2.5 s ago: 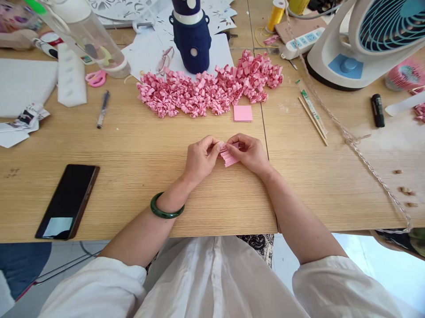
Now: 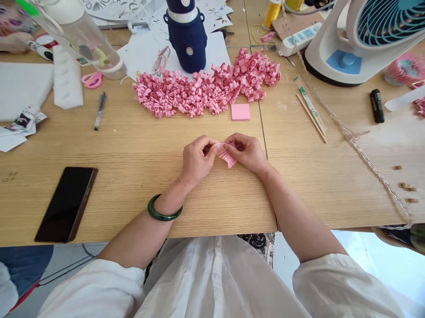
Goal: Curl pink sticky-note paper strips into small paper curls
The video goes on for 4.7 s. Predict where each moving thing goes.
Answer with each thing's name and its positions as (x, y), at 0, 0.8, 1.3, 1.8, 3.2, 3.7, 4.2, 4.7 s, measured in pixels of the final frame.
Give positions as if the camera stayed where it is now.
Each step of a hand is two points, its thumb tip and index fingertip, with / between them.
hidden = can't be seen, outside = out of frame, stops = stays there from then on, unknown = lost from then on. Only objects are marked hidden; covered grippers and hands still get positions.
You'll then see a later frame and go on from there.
left hand: (220, 143)/(218, 151) (220, 142)/(221, 141) (221, 143)/(220, 142) (220, 144)/(220, 145) stops

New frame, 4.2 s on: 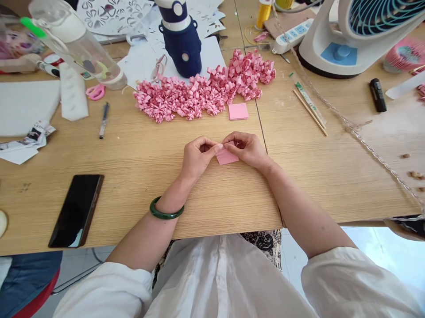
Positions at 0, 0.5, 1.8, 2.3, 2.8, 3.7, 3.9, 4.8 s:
left hand: (224, 145)/(217, 148) (223, 145)/(218, 147) (217, 135)/(221, 141) (220, 144)/(222, 146) (221, 146)/(218, 148) (223, 145)/(216, 144) (207, 131)/(209, 129) (220, 145)/(220, 145)

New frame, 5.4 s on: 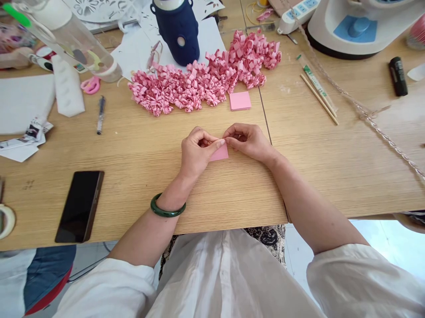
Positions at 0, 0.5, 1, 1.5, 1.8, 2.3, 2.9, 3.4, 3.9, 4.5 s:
left hand: (224, 141)/(218, 144) (224, 141)/(212, 145) (215, 128)/(215, 134) (222, 135)/(225, 135) (221, 135)/(225, 135) (224, 140)/(221, 142) (225, 141)/(219, 140) (225, 131)/(221, 134) (222, 131)/(223, 133) (222, 135)/(223, 135)

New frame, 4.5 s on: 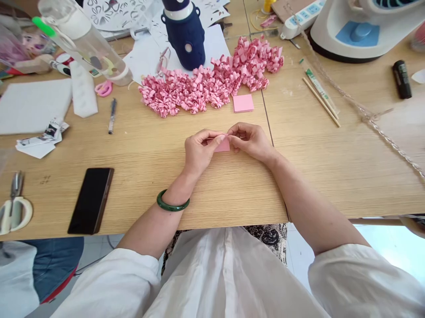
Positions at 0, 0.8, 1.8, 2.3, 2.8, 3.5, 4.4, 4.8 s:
pink fringed sticky note: (222, 144) (229, 143) (235, 145) (234, 146) (235, 148) (233, 146) (235, 148) (235, 149)

